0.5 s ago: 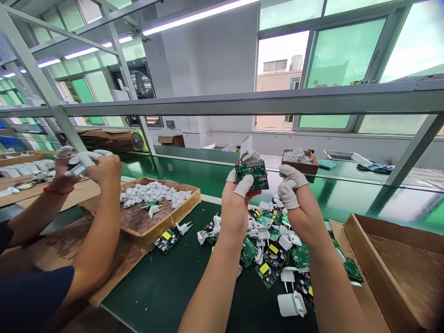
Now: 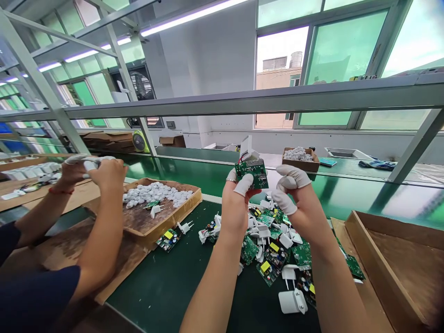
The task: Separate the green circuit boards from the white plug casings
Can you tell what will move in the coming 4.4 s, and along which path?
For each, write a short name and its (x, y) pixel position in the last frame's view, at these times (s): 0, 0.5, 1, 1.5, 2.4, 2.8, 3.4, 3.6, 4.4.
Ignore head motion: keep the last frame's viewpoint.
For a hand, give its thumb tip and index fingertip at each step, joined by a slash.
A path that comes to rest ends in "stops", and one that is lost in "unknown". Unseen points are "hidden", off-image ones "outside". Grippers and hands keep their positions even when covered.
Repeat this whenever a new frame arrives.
green circuit board with white plug casing: (252, 172) (252, 172) (247, 171) (249, 171) (249, 171) (251, 172) (255, 173) (257, 173) (260, 176)
left hand: (254, 176)/(248, 167) (253, 176)/(248, 168) (249, 175)/(244, 168) (251, 175)/(245, 167) (250, 175)/(245, 167) (253, 175)/(248, 167) (261, 177)/(253, 169) (265, 179)/(261, 171) (274, 177)/(268, 175)
right hand: (278, 189)/(275, 173) (282, 185)/(275, 178) (273, 194)/(268, 175) (273, 189)/(272, 191) (276, 186)/(271, 175) (278, 185)/(274, 173) (284, 179)/(286, 168) (278, 182)/(275, 172) (282, 180)/(271, 179)

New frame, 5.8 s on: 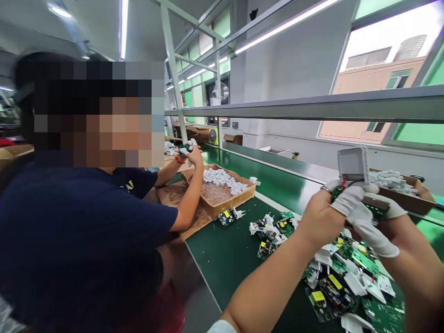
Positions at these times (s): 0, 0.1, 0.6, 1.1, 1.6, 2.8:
green circuit board with white plug casing: (357, 190) (360, 189) (365, 189) (370, 188) (364, 189) (356, 187)
left hand: (368, 186)/(366, 184) (374, 191)/(373, 185) (385, 194)/(365, 185) (364, 185)/(366, 190) (360, 188)/(361, 187) (363, 194)/(360, 188)

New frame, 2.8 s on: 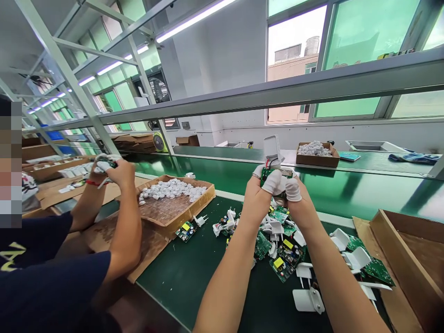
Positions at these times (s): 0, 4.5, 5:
green circuit board with white plug casing: (275, 166) (270, 248) (273, 239)
right hand: (285, 178)/(272, 177) (278, 256)/(259, 250) (301, 224)/(291, 216)

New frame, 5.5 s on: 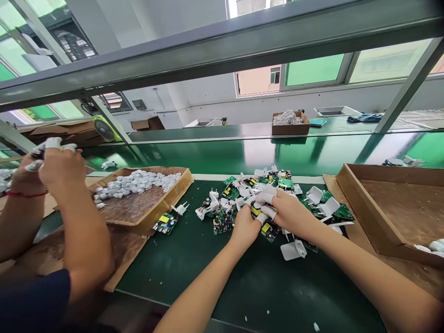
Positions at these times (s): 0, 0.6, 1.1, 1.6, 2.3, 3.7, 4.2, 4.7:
green circuit board with white plug casing: (255, 208) (257, 197) (255, 202) (257, 199) (265, 198) hidden (205, 174) (205, 174)
left hand: (263, 216)/(258, 208) (248, 188)/(258, 184) (249, 189)/(252, 188) (251, 194)/(254, 189) (257, 204)/(259, 192) (258, 211)/(261, 203) (255, 219)/(256, 212) (256, 220)/(257, 217)
right hand: (270, 206)/(262, 206) (259, 208)/(267, 197) (265, 210)/(268, 207) (271, 208)/(267, 199) (266, 207)/(261, 183) unknown

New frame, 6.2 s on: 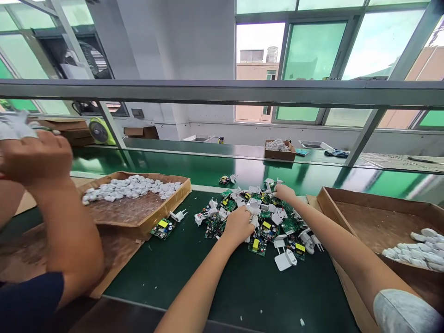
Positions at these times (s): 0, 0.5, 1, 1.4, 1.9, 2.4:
green circuit board with white plug casing: (271, 187) (270, 182) (265, 194) (274, 205) hidden hidden
left hand: (249, 220)/(249, 223) (259, 212)/(258, 203) (261, 211)/(256, 201) (257, 217)/(255, 203) (211, 207)/(212, 211) (255, 227)/(253, 223)
right hand: (273, 193)/(277, 193) (266, 180)/(267, 183) (260, 202)/(253, 201) (272, 208)/(268, 207) (270, 187)/(272, 184) (264, 189)/(268, 191)

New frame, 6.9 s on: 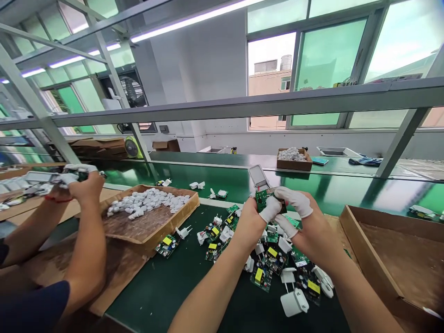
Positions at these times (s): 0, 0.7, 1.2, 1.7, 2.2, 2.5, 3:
green circuit board with white plug casing: (266, 195) (267, 194) (269, 194) (274, 197) stops
left hand: (282, 201)/(275, 193) (281, 201)/(272, 190) (261, 194)/(268, 193) (264, 195)/(268, 186) (294, 212)/(279, 190) (296, 222)/(287, 193) (283, 206)/(282, 194)
right hand: (283, 211)/(278, 189) (276, 212)/(272, 185) (274, 213)/(272, 185) (270, 224)/(264, 191) (283, 199)/(266, 197) (285, 197)/(269, 203) (288, 197)/(271, 201)

